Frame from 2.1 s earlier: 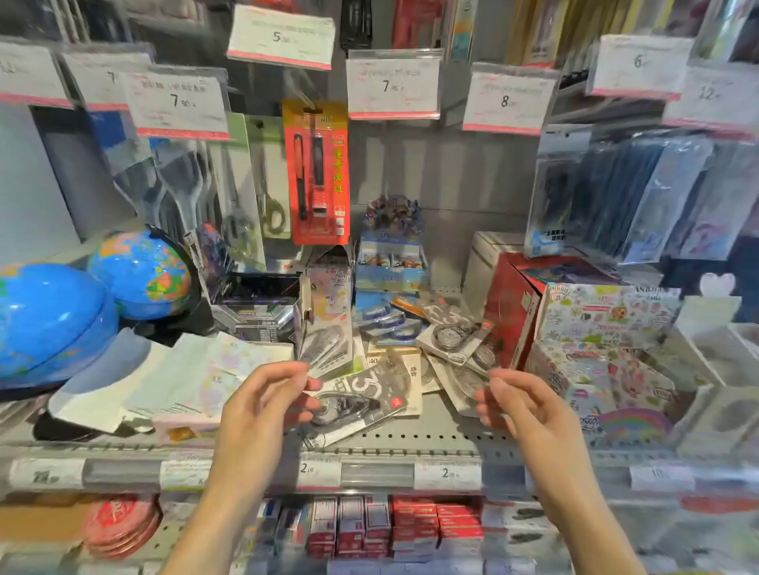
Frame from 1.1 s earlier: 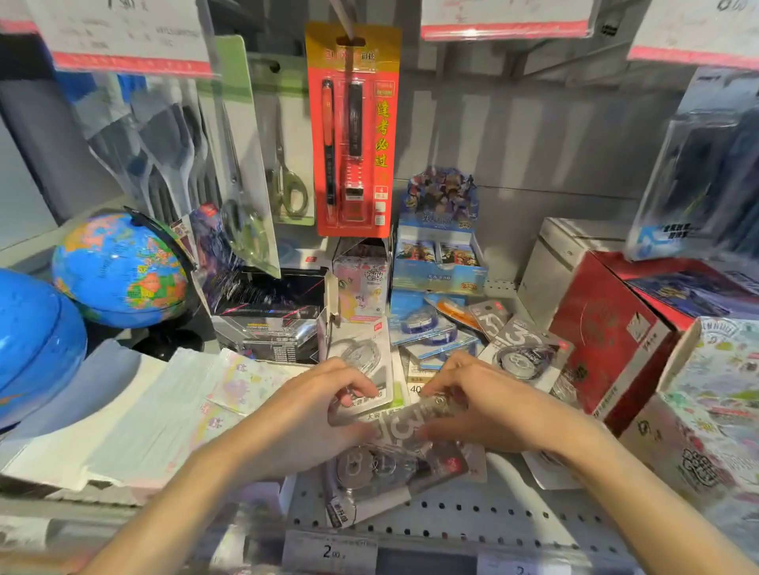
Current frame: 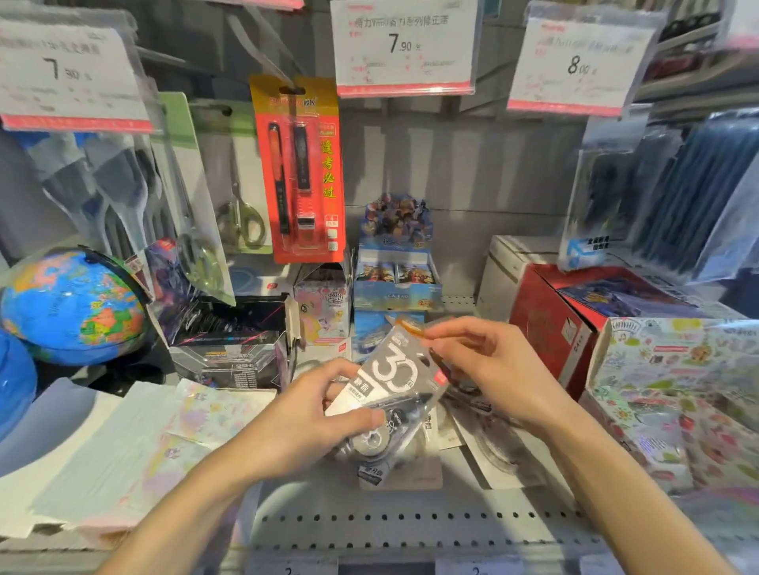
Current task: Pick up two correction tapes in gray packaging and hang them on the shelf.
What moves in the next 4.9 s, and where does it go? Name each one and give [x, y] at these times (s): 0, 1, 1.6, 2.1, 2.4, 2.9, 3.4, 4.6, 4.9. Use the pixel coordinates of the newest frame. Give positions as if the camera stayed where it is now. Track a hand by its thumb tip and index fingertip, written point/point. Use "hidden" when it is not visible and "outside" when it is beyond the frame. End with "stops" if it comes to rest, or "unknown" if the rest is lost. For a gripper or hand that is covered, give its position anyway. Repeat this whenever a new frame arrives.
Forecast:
correction tape in gray packaging: [387, 403] [373, 364] [377, 369] [377, 337] [404, 290] [647, 265] outside outside outside
correction tape in gray packaging: [467, 382] [465, 382] [465, 381] [462, 354] [519, 294] outside hidden hidden hidden
left hand: [383, 414]/[374, 386] [377, 369]/[361, 351] [379, 374]/[365, 355] [379, 349]/[365, 328] [403, 312]/[385, 285] [617, 293]/[586, 257] [704, 166]/[724, 98] [739, 104]/[691, 35] [711, 119]/[677, 51]
right hand: [436, 344]/[425, 336] [455, 385]/[488, 355] [448, 407]/[493, 322] [466, 371]/[486, 332] [517, 318]/[532, 278] outside outside [747, 158]/outside [729, 155]/[735, 109]

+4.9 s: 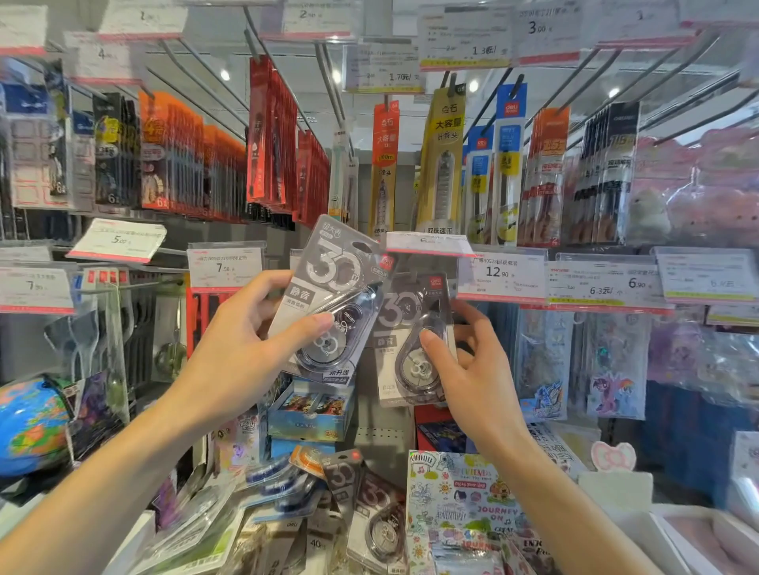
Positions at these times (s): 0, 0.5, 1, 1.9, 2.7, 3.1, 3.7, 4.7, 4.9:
correction tape in gray packaging: [332, 302] [325, 315] [336, 331] [426, 372] [421, 335] [415, 338] [410, 327] [403, 319] [403, 319]
correction tape in gray packaging: [415, 338] [395, 325] [398, 306] [398, 306] hidden hidden hidden hidden hidden
left hand: [329, 321]/[320, 285] [324, 324]/[311, 305] [331, 341]/[326, 319] [367, 333]/[355, 296] [379, 253]/[387, 241] [374, 265]/[387, 247] [388, 345]/[376, 302] [363, 355]/[364, 343] [342, 408]/[344, 397]
right hand: [425, 329]/[451, 297] [418, 320]/[438, 299] [428, 337]/[430, 329] [447, 388]/[459, 350] [445, 351]/[459, 313] [438, 344]/[455, 306] [430, 333]/[446, 297] [453, 355]/[450, 345] [467, 403]/[458, 400]

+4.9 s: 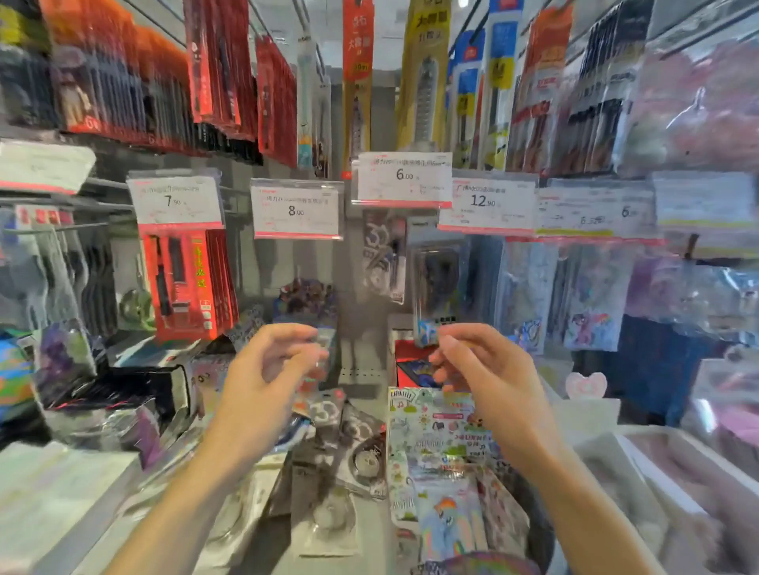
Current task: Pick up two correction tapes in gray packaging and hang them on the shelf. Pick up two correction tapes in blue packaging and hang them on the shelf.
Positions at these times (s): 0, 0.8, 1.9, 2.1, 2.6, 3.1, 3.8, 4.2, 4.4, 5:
correction tape in gray packaging: [362, 453] [362, 453] [342, 444] [347, 446] [345, 441] [308, 398] [234, 371] [243, 333] [313, 332] [505, 318]
correction tape in gray packaging: [326, 421] [326, 421] [320, 415] [326, 418] [327, 415] [283, 401] [232, 388] [261, 357] [317, 356] [389, 339]
left hand: [317, 351]/[319, 340] [143, 434]/[147, 422] [302, 398]/[307, 385] [306, 401]/[312, 388] [311, 405]/[316, 404] [279, 349]/[294, 362] [227, 368]/[241, 352] [245, 333]/[262, 313] [304, 332]/[319, 312] [370, 311]/[382, 289]
right hand: [446, 342]/[438, 339] [306, 426]/[304, 420] [337, 448]/[352, 424] [335, 448]/[372, 425] [335, 445]/[376, 424] [297, 413]/[340, 376] [242, 390]/[300, 350] [272, 359]/[342, 299] [340, 360]/[404, 288] [459, 347]/[492, 278]

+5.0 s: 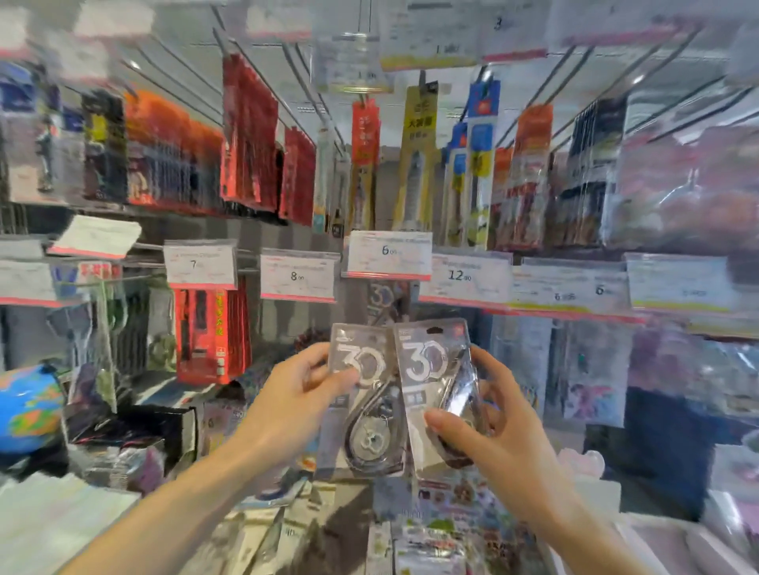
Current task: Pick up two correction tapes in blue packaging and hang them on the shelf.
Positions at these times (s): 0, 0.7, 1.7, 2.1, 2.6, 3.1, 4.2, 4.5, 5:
correction tape in gray packaging: [440, 395] [339, 430] [326, 368] [346, 335] [347, 322] [347, 322] hidden hidden hidden
correction tape in gray packaging: [368, 400] [309, 318] [305, 322] [308, 335] [319, 353] [356, 373] [381, 336] stops
left hand: [353, 371]/[366, 350] [298, 292]/[311, 264] [295, 296]/[306, 269] [301, 310]/[303, 295] [308, 323]/[308, 312] [340, 342]/[341, 330] [337, 239]/[340, 223] [336, 240]/[341, 224] [334, 303]/[337, 294]
right hand: [432, 412]/[470, 345] [418, 384]/[458, 311] [390, 338]/[425, 292] [385, 322]/[416, 291] [408, 345]/[407, 340] [366, 391]/[375, 366] [395, 353]/[404, 329] [397, 349]/[409, 318] [398, 345]/[427, 299]

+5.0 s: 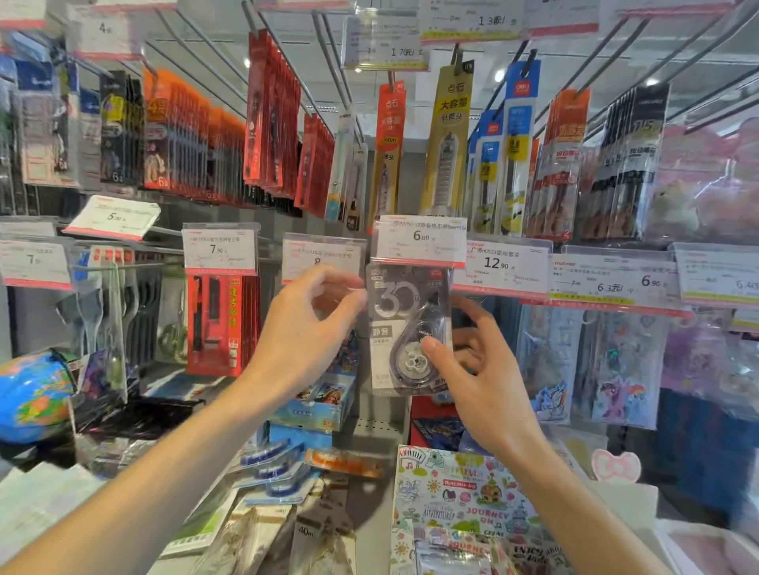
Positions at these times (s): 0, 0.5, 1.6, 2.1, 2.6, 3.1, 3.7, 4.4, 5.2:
correction tape in gray packaging: [409, 328] [403, 316] [399, 310] stops
correction tape in blue packaging: [263, 456] [263, 456] [263, 456] [263, 456] [263, 456] [263, 456] [267, 454] [263, 456] [285, 478]
correction tape in blue packaging: [274, 472] [274, 472] [274, 472] [274, 472] [274, 472] [274, 472] [274, 472] [298, 476] [331, 476]
left hand: [361, 291]/[364, 281] [381, 325]/[370, 285] [363, 341]/[367, 331] [301, 484]/[310, 470] [168, 488]/[178, 477] [181, 453]/[184, 443] [262, 446]/[265, 446] [254, 477]/[268, 444] [273, 484]/[284, 449]
right hand: [428, 336]/[457, 289] [422, 324]/[437, 289] [455, 348]/[452, 345] [461, 493]/[452, 489] [329, 510]/[322, 504] [295, 483]/[291, 482] [282, 468]/[298, 471] [316, 477]/[303, 475] [327, 479]/[335, 474]

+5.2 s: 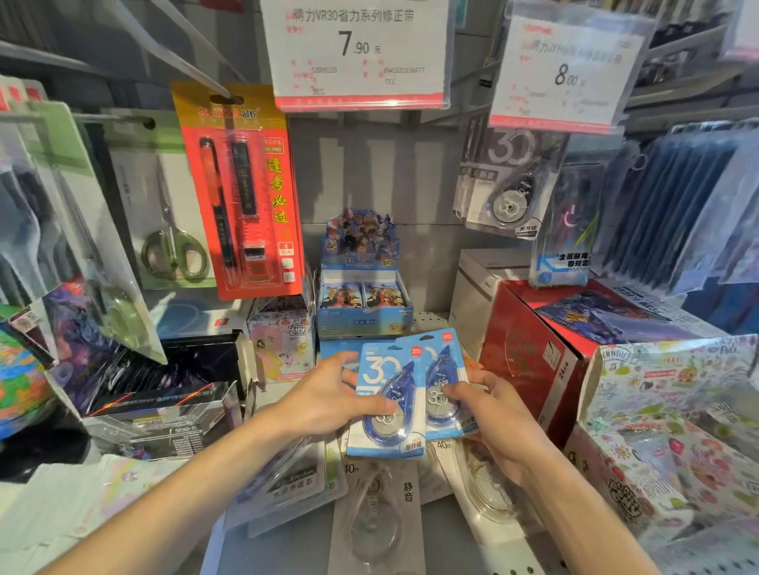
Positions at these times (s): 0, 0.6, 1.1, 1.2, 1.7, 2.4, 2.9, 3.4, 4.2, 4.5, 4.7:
correction tape in blue packaging: [388, 398] [360, 363] [351, 330] [380, 324] [603, 274] outside outside outside [644, 159] [656, 194] [683, 215]
correction tape in blue packaging: [438, 384] [439, 364] [487, 331] [523, 326] [736, 277] outside [750, 194] [726, 198] [546, 181] [579, 180] [579, 180]
white 6.00 price tag in clear holder: outside outside outside outside outside outside outside outside [653, 48] stops
left hand: [392, 411]/[376, 369] [366, 376]/[348, 327] [351, 355]/[339, 294] [377, 351]/[363, 284] [586, 308]/[579, 228] outside outside outside [621, 184]/[619, 105] [639, 211]/[621, 150] [659, 231]/[642, 182]
right hand: [444, 390]/[446, 382] [442, 376]/[456, 357] [501, 354]/[506, 318] [538, 349]/[540, 308] [738, 307]/[746, 265] outside [754, 233]/[756, 179] [742, 211]/outside [559, 192]/[570, 161] [608, 203]/[617, 182] [685, 229]/[657, 210]

